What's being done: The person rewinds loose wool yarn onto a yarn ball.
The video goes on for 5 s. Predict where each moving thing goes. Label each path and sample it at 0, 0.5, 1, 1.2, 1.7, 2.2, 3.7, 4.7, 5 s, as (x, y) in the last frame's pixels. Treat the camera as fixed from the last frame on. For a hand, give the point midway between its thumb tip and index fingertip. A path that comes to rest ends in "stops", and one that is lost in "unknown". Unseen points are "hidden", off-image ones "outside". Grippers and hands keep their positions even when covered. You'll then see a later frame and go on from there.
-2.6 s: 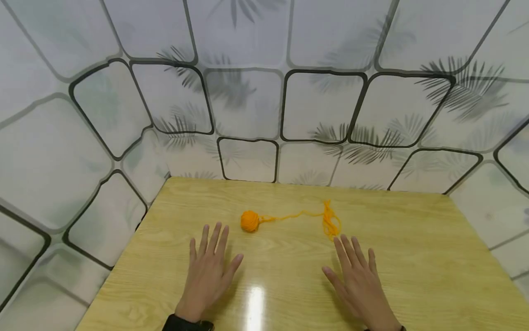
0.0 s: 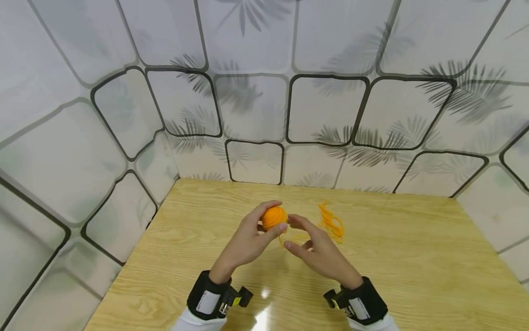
orange yarn ball: (274, 218) (276, 219) (274, 222) (278, 224) (272, 216) (275, 215) (291, 241) (270, 215) (269, 215)
left hand: (282, 213) (284, 214) (283, 217) (286, 218) (274, 208) (272, 209) (297, 237) (272, 209) (274, 211)
right hand: (285, 229) (285, 235) (289, 229) (287, 231) (282, 235) (277, 239) (293, 224) (276, 245) (277, 251)

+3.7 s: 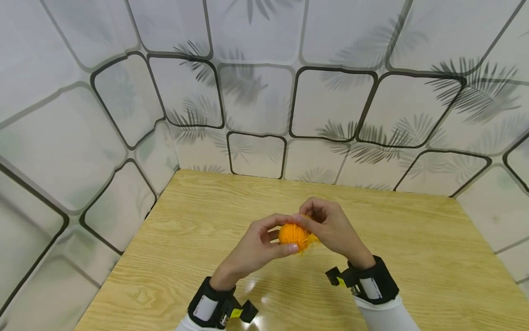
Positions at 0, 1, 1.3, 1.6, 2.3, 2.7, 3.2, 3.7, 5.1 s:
orange yarn ball: (293, 236) (273, 210) (272, 210) (271, 209) (273, 219) (282, 235) (279, 236) (268, 216) (274, 229)
left hand: (299, 233) (275, 204) (276, 205) (275, 205) (280, 215) (289, 230) (279, 227) (265, 209) (283, 225)
right hand: (296, 219) (277, 240) (278, 246) (278, 242) (287, 242) (297, 226) (292, 230) (277, 239) (301, 243)

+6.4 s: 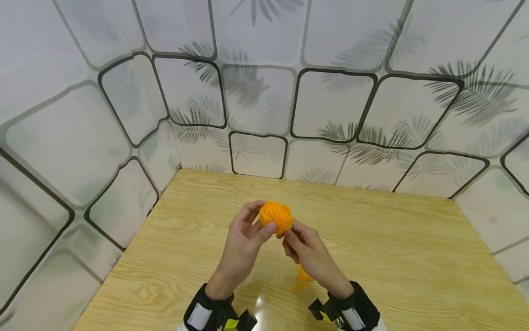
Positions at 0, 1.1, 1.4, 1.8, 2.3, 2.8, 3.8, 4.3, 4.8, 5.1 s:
orange yarn ball: (276, 217) (281, 230) (286, 241) (283, 232) (276, 220) (276, 224) (299, 253) (285, 226) (270, 215) (271, 220)
left hand: (273, 213) (286, 225) (292, 237) (283, 229) (277, 217) (281, 222) (297, 247) (281, 228) (269, 215) (274, 220)
right hand: (280, 232) (295, 235) (302, 219) (292, 224) (278, 246) (289, 244) (304, 210) (283, 229) (280, 250) (282, 251)

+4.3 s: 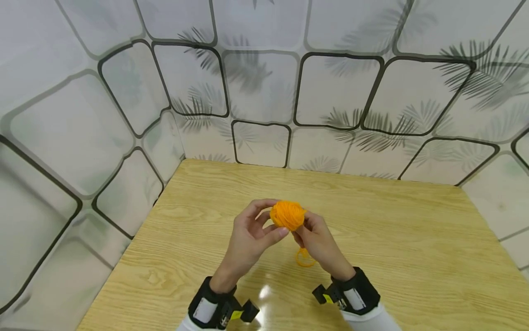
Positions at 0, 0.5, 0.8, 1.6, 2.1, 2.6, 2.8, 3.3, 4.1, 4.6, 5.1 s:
orange yarn ball: (288, 215) (273, 205) (275, 209) (293, 237) (295, 239) (279, 216) (277, 210) (273, 212) (287, 235) (284, 229) (275, 216)
left hand: (284, 217) (272, 205) (277, 209) (298, 233) (293, 233) (278, 214) (276, 209) (276, 211) (291, 231) (284, 224) (276, 212)
right hand: (286, 218) (283, 239) (285, 240) (300, 219) (295, 215) (281, 225) (280, 235) (281, 247) (300, 224) (289, 226) (278, 243)

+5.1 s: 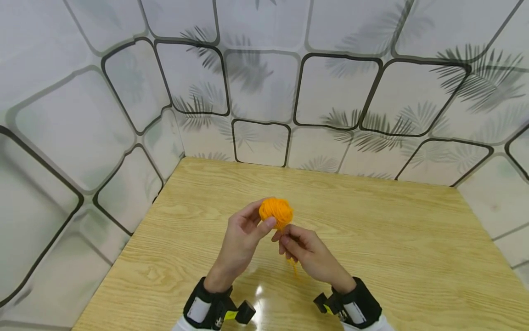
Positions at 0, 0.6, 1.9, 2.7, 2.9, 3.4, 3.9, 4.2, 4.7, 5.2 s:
orange yarn ball: (275, 212) (272, 212) (290, 199) (282, 200) (288, 214) (299, 238) (289, 224) (284, 217) (273, 206) (256, 189)
left hand: (276, 209) (275, 207) (291, 195) (286, 198) (293, 210) (300, 231) (287, 223) (282, 216) (269, 203) (254, 190)
right hand: (278, 240) (279, 253) (285, 223) (288, 258) (305, 237) (314, 198) (292, 221) (284, 226) (279, 241) (277, 268)

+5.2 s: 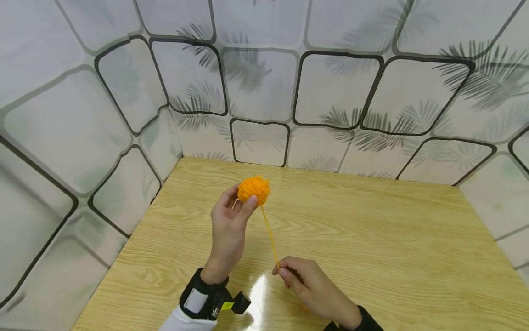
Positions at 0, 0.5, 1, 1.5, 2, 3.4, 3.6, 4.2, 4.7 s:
orange yarn ball: (254, 191) (266, 206) (281, 224) (293, 246) (283, 231) (272, 218) (277, 226) (290, 243) (271, 219)
left hand: (252, 192) (266, 205) (283, 221) (294, 240) (280, 231) (273, 219) (280, 226) (287, 241) (269, 218)
right hand: (276, 272) (287, 271) (295, 245) (296, 209) (286, 219) (281, 245) (287, 238) (291, 218) (282, 228)

